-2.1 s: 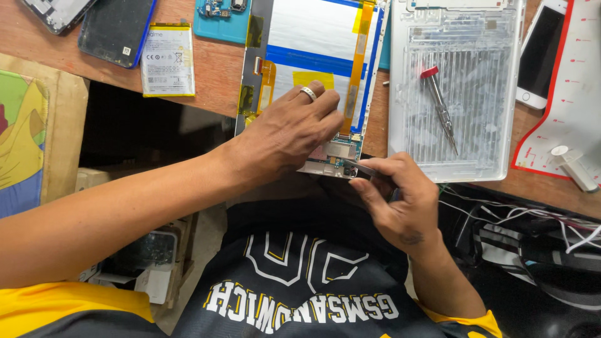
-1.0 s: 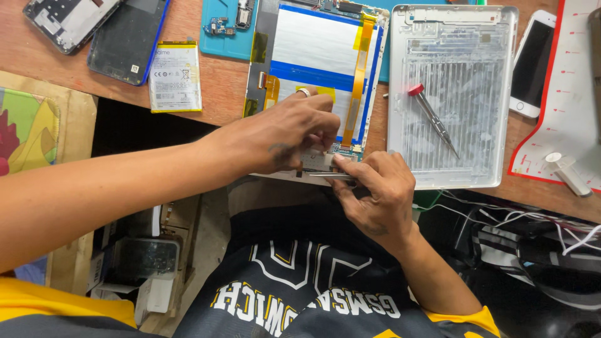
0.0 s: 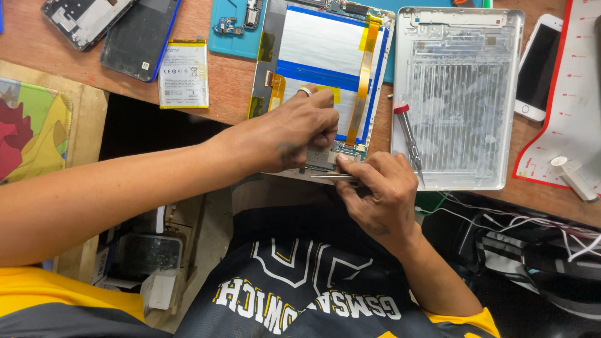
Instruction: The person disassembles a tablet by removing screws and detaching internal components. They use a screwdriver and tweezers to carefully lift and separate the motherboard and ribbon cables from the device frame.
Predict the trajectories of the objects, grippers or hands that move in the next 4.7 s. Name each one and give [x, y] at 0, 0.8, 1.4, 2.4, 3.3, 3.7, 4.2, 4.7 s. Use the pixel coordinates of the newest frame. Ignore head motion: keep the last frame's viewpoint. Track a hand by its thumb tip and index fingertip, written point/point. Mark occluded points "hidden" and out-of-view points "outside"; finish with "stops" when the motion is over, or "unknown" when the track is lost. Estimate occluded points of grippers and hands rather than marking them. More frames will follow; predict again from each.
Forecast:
opened tablet with silver battery: [319, 86] [296, 94] [294, 86] stops
metal tweezers: [334, 175] [354, 161] [323, 153] [331, 136] [315, 152] [313, 141] [307, 161] [303, 143]
tablet motherboard: [320, 160] [288, 153] [284, 146] [284, 149] [280, 149] stops
grey fabric shielding tape: hidden [289, 139] [280, 134] [282, 135] [279, 134] [272, 134] [281, 134] [276, 135]
left hand: [301, 148]/[319, 138] [235, 126]/[225, 119] [269, 142]/[230, 122] [272, 145]/[228, 122] [272, 148]/[230, 123] [270, 145]/[232, 122] [274, 145]/[235, 123] [275, 146]/[237, 123]
right hand: [338, 179]/[341, 159] [343, 151]/[320, 133] [333, 140]/[304, 138] [328, 146]/[297, 126] [306, 138]/[302, 130] [315, 147]/[283, 133] [314, 141]/[303, 132] [315, 137]/[296, 128]

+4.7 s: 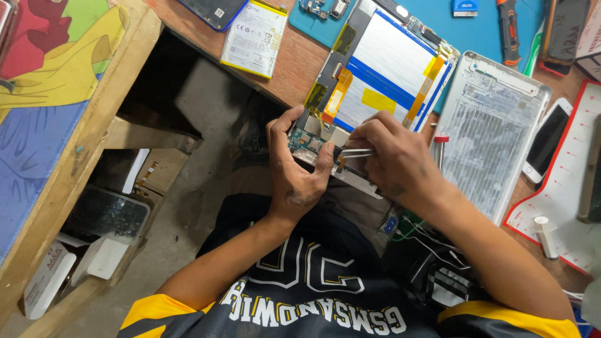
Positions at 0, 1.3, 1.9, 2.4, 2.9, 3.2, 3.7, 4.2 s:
metal tweezers: [358, 153] [351, 159] [340, 169] [345, 157] [342, 164] [342, 175] [352, 146] [343, 159]
tablet motherboard: [332, 150] [325, 146] [323, 145] stops
right hand: [369, 150]/[359, 137] [363, 151]/[353, 138] [352, 149]/[351, 138] [353, 149]/[346, 135] [354, 151]/[347, 140] [345, 147]/[347, 139] [354, 150]/[343, 135] [344, 142]/[349, 135]

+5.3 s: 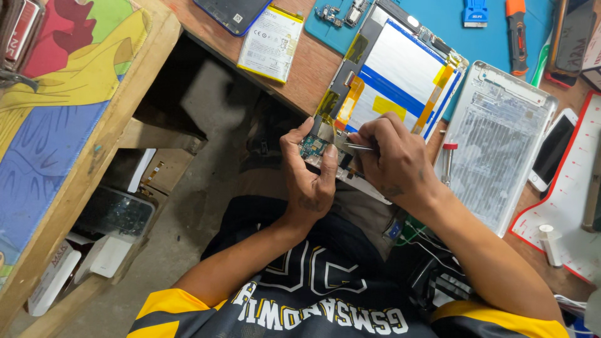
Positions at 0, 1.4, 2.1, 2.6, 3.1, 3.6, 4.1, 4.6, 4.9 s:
opened tablet with silver battery: [385, 106] [385, 109] [382, 107] [385, 103] [391, 103] [399, 108] stops
metal tweezers: [361, 146] [383, 159] [377, 141] [382, 135] [448, 135] [446, 174] [433, 183] stops
tablet motherboard: [336, 154] [343, 160] [344, 160] [347, 156] [360, 158] [393, 172] stops
grey fabric shielding tape: [346, 139] [354, 146] [353, 145] [363, 132] [374, 143] [389, 146] [393, 143] [391, 141] hidden
left hand: [331, 151]/[311, 123] [331, 153]/[312, 125] [331, 152]/[310, 124] [333, 153]/[310, 124] [337, 156]/[310, 128] [382, 179]/[390, 166] [385, 191]/[398, 160] [380, 185]/[394, 155] [382, 183]/[389, 157]
right hand: [355, 138]/[366, 136] [373, 149]/[384, 149] [358, 157]/[375, 142] [368, 134]/[383, 134] [423, 133]/[431, 135] [430, 184]/[442, 169] [401, 208]/[425, 175] [397, 208]/[424, 170] [396, 207]/[424, 168]

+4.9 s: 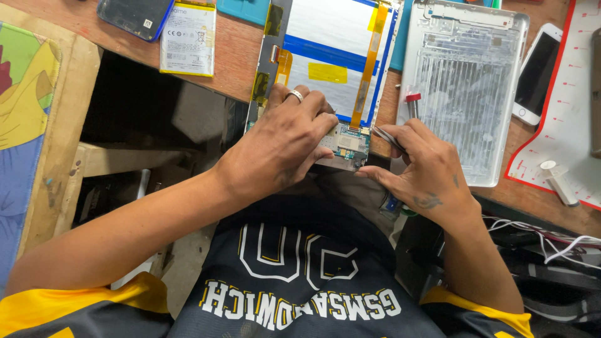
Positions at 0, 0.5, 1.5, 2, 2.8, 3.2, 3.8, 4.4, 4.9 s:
metal tweezers: [389, 139] [387, 140] [394, 134] [387, 123] [404, 121] [396, 111] [377, 143] [324, 137] [326, 134]
tablet motherboard: [338, 142] [336, 142] [336, 143] [338, 145] [338, 146] [337, 146] [334, 143] [291, 137] [295, 137]
left hand: [329, 154]/[328, 124] [327, 162]/[325, 125] [331, 166]/[329, 120] [330, 166]/[330, 118] [331, 163]/[329, 124] [331, 163]/[330, 121] [319, 146]/[326, 116] [291, 138]/[255, 119] [243, 98]/[234, 109]
right hand: [360, 175]/[379, 126] [360, 175]/[376, 127] [368, 166]/[383, 124] [372, 131]/[380, 119] [372, 130]/[380, 123] [366, 128]/[380, 123] [345, 176]/[358, 135] [310, 149]/[315, 128] [311, 155]/[317, 127]

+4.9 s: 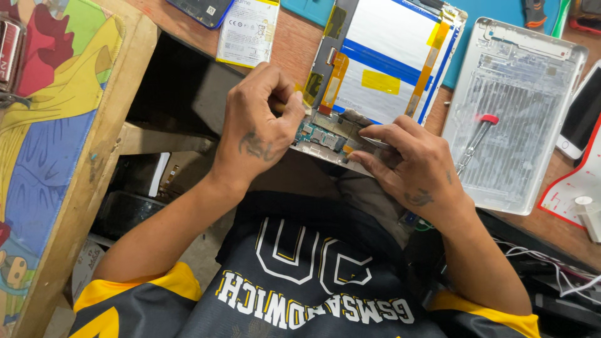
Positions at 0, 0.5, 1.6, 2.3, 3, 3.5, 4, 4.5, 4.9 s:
metal tweezers: [374, 142] [385, 137] [393, 128] [391, 126] [394, 123] [393, 123] [395, 125] stops
tablet motherboard: [342, 140] [345, 141] [351, 141] [349, 141] [350, 140] [350, 139] [353, 141] stops
left hand: [301, 94]/[290, 104] [297, 89]/[286, 100] [344, 127]/[337, 102] [346, 101]/[340, 101] [317, 115]/[344, 99] [344, 98]/[335, 102] [328, 124]/[324, 97] [305, 101]/[320, 86] [298, 95]/[314, 91]
right hand: [354, 159]/[365, 133] [356, 174]/[380, 132] [360, 168]/[378, 132] [364, 173]/[381, 133] [366, 171]/[383, 133] [365, 172]/[384, 132] [371, 173]/[389, 134] stops

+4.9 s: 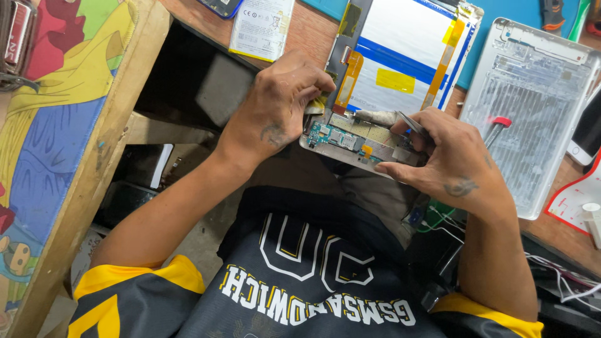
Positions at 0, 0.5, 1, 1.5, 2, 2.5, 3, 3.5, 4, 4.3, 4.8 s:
metal tweezers: [411, 123] [409, 123] [409, 124] [408, 124] [410, 124] [447, 155] [485, 186] [450, 178] [475, 171] [459, 177] [431, 187]
red-capped screwdriver: [492, 136] [492, 136] [492, 136] [492, 136] [492, 136] [492, 136] [492, 136] [492, 136] [557, 174] [566, 139] [585, 119]
tablet motherboard: [364, 141] [364, 140] [364, 138] [363, 140] [365, 138] [369, 137] [380, 140] [379, 138] [378, 139] [378, 138] [373, 138]
short orange ribbon cable: [348, 82] [347, 82] [348, 79] [343, 59] [351, 58] [352, 71] stops
left hand: [310, 91]/[327, 87] [320, 89]/[331, 90] [348, 106]/[328, 81] [341, 69]/[341, 57] [336, 89]/[356, 76] [349, 149]/[362, 111] [359, 149]/[358, 112] [361, 149]/[357, 109] [359, 148]/[355, 112] [356, 148]/[354, 115] [352, 148]/[338, 98]
right hand: [381, 171]/[400, 133] [382, 169]/[400, 132] [379, 170]/[399, 131] [377, 171]/[397, 129] [378, 166]/[394, 129] [406, 157]/[421, 123] [448, 179]/[457, 169] [422, 189]/[437, 169] [480, 176]/[497, 164] [507, 177]/[524, 152] [449, 209]/[445, 190]

